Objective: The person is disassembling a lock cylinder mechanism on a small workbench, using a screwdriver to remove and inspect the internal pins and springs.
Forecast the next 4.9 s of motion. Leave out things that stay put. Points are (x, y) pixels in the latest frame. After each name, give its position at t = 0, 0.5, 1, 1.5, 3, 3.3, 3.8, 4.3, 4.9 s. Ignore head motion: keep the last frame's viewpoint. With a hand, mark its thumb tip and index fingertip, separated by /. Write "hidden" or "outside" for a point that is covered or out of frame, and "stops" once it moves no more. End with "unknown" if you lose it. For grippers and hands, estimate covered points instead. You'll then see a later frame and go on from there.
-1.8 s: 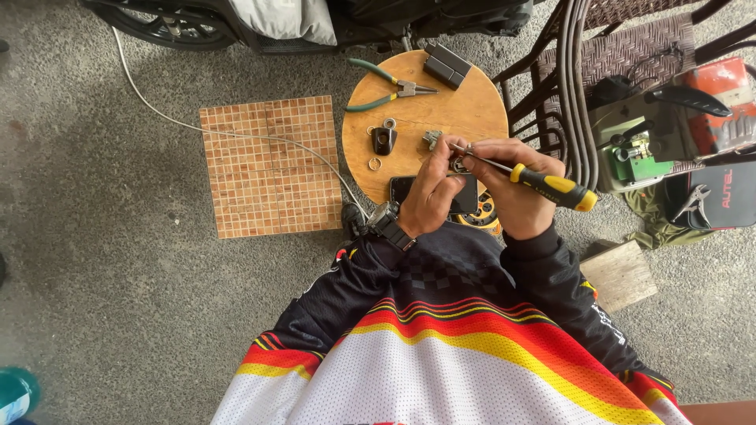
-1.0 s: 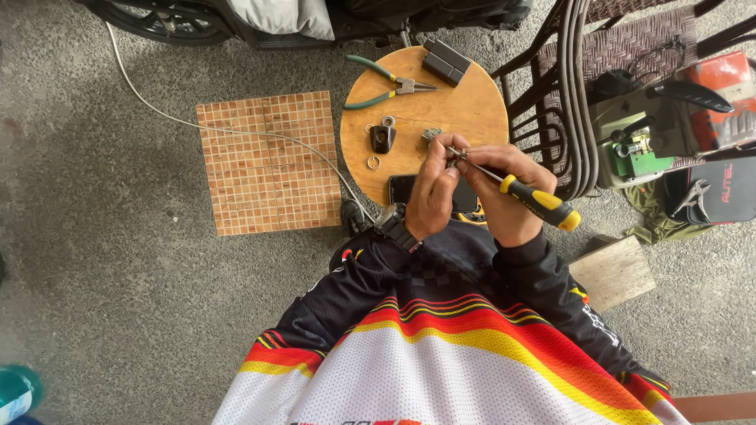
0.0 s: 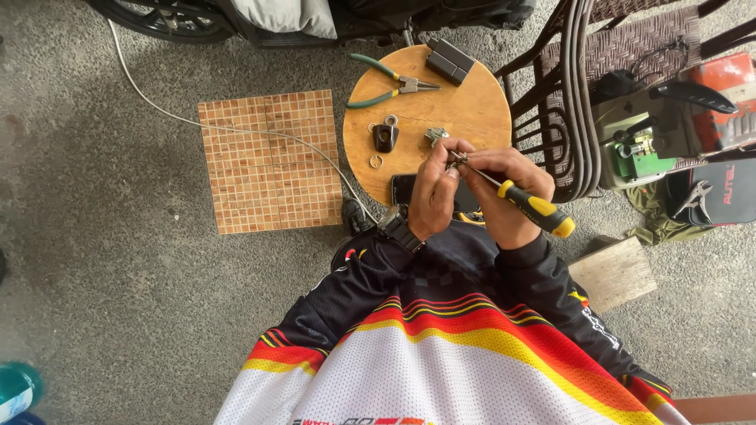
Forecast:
yellow and black screwdriver: (517, 196) (535, 186) (531, 188) (536, 185) (535, 160) (532, 158) (537, 150) (522, 105) (514, 81)
metal lock cylinder: (454, 164) (448, 163) (451, 168) (453, 169) (455, 171) (454, 171) (456, 171) (424, 164) (402, 158)
left hand: (454, 168)/(472, 146) (448, 162)/(462, 137) (448, 164)/(463, 139) (451, 166)/(465, 140) (453, 170)/(469, 146) (453, 171)/(470, 146) (453, 175)/(475, 147) (443, 172)/(448, 154) (428, 154)/(431, 138)
right hand: (457, 163)/(468, 164) (473, 160)/(480, 159) (471, 176)/(478, 168) (473, 174)/(474, 165) (464, 173)/(465, 166) (462, 175)/(462, 166) (465, 173)/(466, 166) (477, 138)/(476, 138) (484, 121)/(485, 120)

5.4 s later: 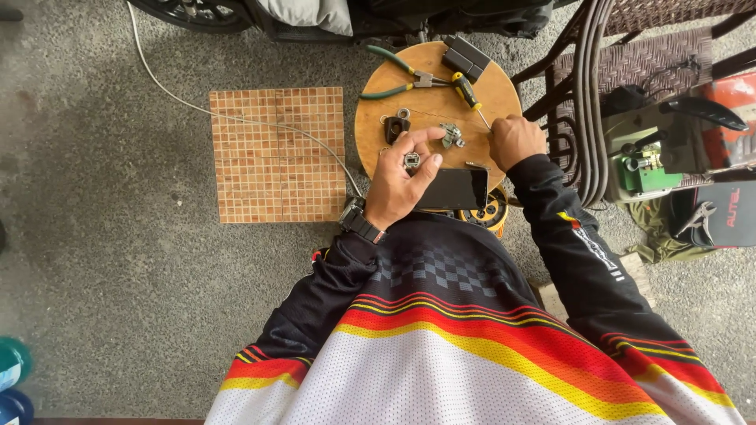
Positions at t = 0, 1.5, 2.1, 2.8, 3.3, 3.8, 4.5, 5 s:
metal lock cylinder: (411, 162) (442, 160) (439, 151) (450, 147) (451, 150) (448, 153) (434, 152) (422, 145)
left hand: (440, 155)/(444, 130) (462, 163)/(453, 102) (452, 152)/(451, 105) (455, 157)/(461, 139) (448, 158)/(447, 147) (441, 156)/(443, 148) (427, 153)/(442, 140) (414, 145)/(436, 132)
right hand: (495, 136)/(496, 136) (449, 158)/(454, 149) (460, 137)/(458, 130) (475, 114)/(451, 110) (464, 114)/(447, 108) (456, 123)/(443, 113) (463, 112)/(457, 125) (473, 138)/(474, 132)

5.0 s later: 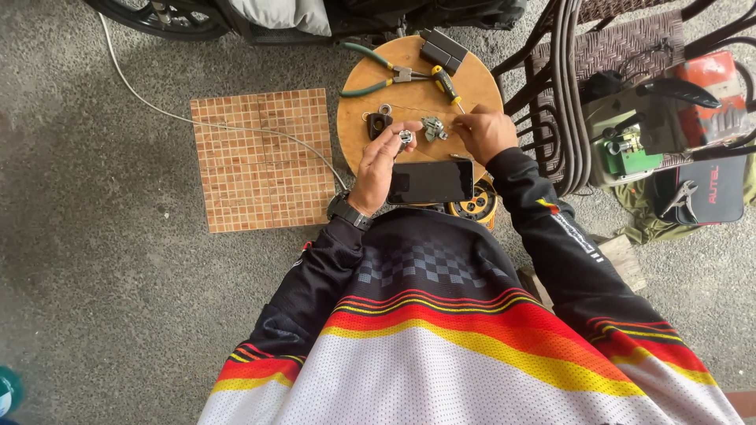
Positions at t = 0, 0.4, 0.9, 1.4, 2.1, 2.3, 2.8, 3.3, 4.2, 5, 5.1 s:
metal lock cylinder: (405, 137) (414, 135) (433, 135) (435, 131) (438, 132) (439, 128) (437, 129) (437, 130) (438, 141) (440, 136) (438, 135)
left hand: (397, 137)/(418, 124) (413, 142)/(428, 118) (423, 140)/(446, 111) (428, 137)/(449, 103) (431, 137)/(450, 105) (431, 134)/(454, 98) (428, 134)/(451, 96) (432, 136)/(449, 95) (437, 146)/(451, 112) (439, 142)/(450, 114) (436, 140)/(444, 117)
right hand: (458, 130)/(458, 123) (452, 129)/(458, 126) (447, 134)/(448, 122) (438, 126)/(439, 123) (447, 129)/(446, 127) (473, 109)/(473, 108) (459, 117)/(458, 110) (448, 126)/(447, 118) (441, 136)/(445, 131) (452, 132)/(457, 120) (452, 133)/(458, 121)

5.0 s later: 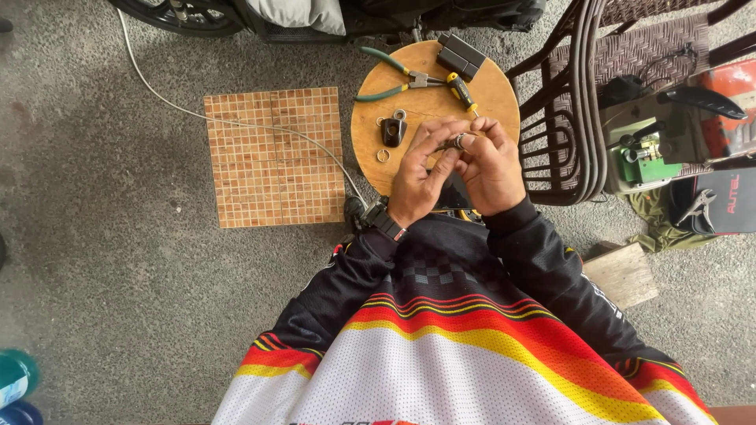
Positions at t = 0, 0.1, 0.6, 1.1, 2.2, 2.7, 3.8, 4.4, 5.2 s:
metal lock cylinder: (455, 142) (453, 140) (451, 145) (445, 146) (438, 148) stops
left hand: (454, 149)/(466, 121) (451, 147)/(460, 124) (448, 144)/(451, 133) (445, 149)/(451, 136) (435, 154)/(439, 141) (440, 151)/(442, 138) (444, 149)/(450, 134) (439, 148)/(445, 137) (436, 147)/(444, 138)
right hand: (467, 138)/(472, 125) (466, 138)/(473, 126) (454, 144)/(462, 131) (447, 144)/(447, 138) (441, 151)/(439, 139) (443, 148)/(440, 138) (446, 145)/(446, 139) (447, 144)/(443, 139) (463, 147)/(466, 143)

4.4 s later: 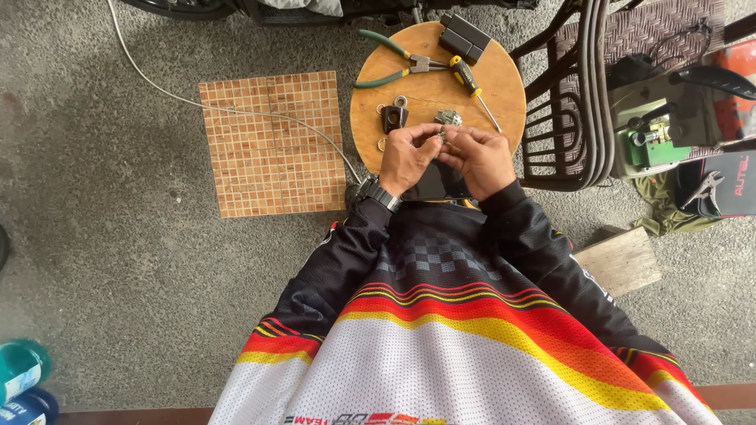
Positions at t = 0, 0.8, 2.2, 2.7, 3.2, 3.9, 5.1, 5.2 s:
yellow and black screwdriver: (472, 89) (472, 89) (472, 89) (472, 89) (473, 88) (500, 85) (493, 127) (494, 125)
right hand: (449, 133)/(445, 127) (466, 135)/(468, 131) (447, 139)/(446, 126) (447, 135)/(447, 124) (487, 124)/(499, 112) (489, 136)/(479, 127) (454, 134)/(454, 128) (453, 134)/(454, 127)

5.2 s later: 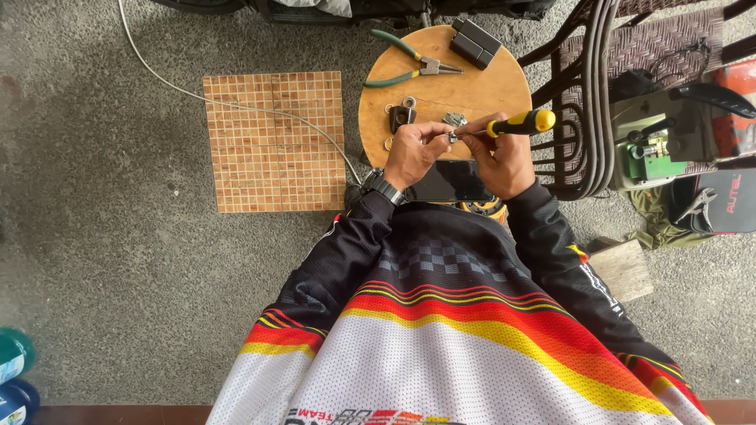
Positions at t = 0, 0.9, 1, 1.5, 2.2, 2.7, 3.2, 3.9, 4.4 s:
yellow and black screwdriver: (506, 128) (501, 121) (502, 120) (505, 118) (505, 119) (505, 121) (501, 123) (477, 101) (487, 115)
metal lock cylinder: (451, 137) (450, 137) (450, 137) (449, 134) (451, 133) (447, 133) (448, 132) (454, 128) (439, 113)
left hand: (450, 139)/(456, 130) (451, 139)/(461, 125) (451, 143)/(459, 127) (459, 142)/(461, 118) (458, 142)/(460, 121) (460, 136)/(460, 116) (458, 136)/(457, 117) (463, 134)/(460, 113) (437, 114)/(447, 97)
right hand: (464, 135)/(466, 128) (462, 133)/(463, 127) (463, 132)/(463, 126) (465, 130)/(468, 123) (465, 129)/(467, 123) (466, 128)/(469, 124) (464, 129)/(468, 125) (475, 125)/(480, 127) (487, 130)/(503, 127)

